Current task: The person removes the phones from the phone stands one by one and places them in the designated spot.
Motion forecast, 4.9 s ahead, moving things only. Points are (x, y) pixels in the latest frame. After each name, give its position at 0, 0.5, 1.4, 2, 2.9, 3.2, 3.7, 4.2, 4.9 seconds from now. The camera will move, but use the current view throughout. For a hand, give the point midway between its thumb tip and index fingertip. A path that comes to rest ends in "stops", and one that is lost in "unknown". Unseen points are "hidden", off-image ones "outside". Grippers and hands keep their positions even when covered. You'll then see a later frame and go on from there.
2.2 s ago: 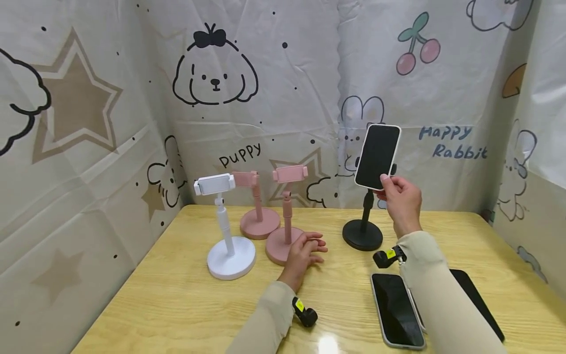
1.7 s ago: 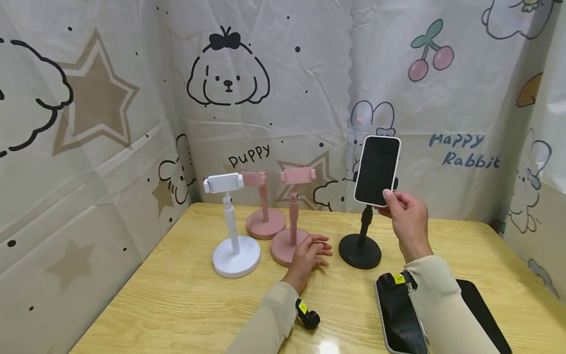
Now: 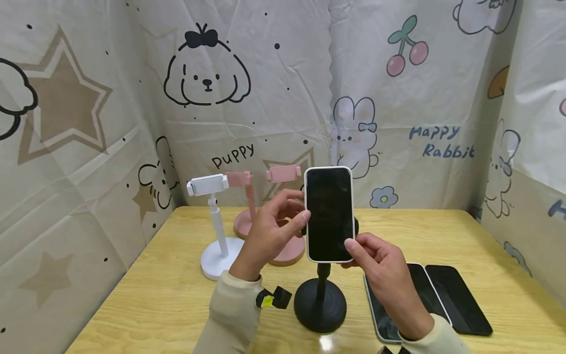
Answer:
left hand: (301, 206) (301, 206) (301, 209) (300, 222) stops
right hand: (337, 238) (348, 196) (326, 202) (328, 201) (327, 204) stops

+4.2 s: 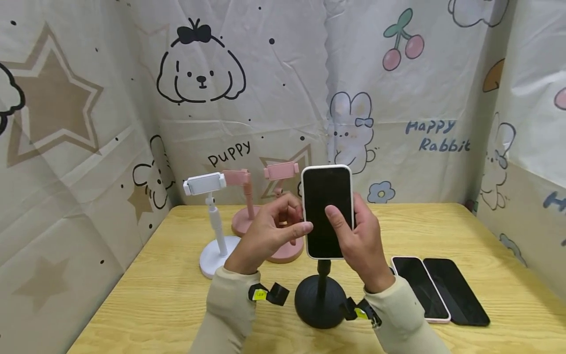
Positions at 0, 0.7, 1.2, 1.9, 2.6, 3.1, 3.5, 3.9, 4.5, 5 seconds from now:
phone in a white case: (327, 212) (329, 212) (329, 214) (333, 209) (370, 205) (375, 193) (354, 220) (337, 253) (339, 277) (344, 280)
black phone stand: (324, 268) (318, 269) (316, 271) (319, 267) (319, 265) (318, 264) (289, 259) (263, 257) (244, 255) (243, 253)
left hand: (299, 221) (298, 219) (295, 219) (301, 214) (303, 214) (304, 218) (274, 215) (247, 213) (225, 212) (223, 211)
right hand: (322, 202) (322, 201) (322, 200) (327, 199) (363, 189) (374, 182) (349, 202) (330, 223) (328, 249) (328, 253)

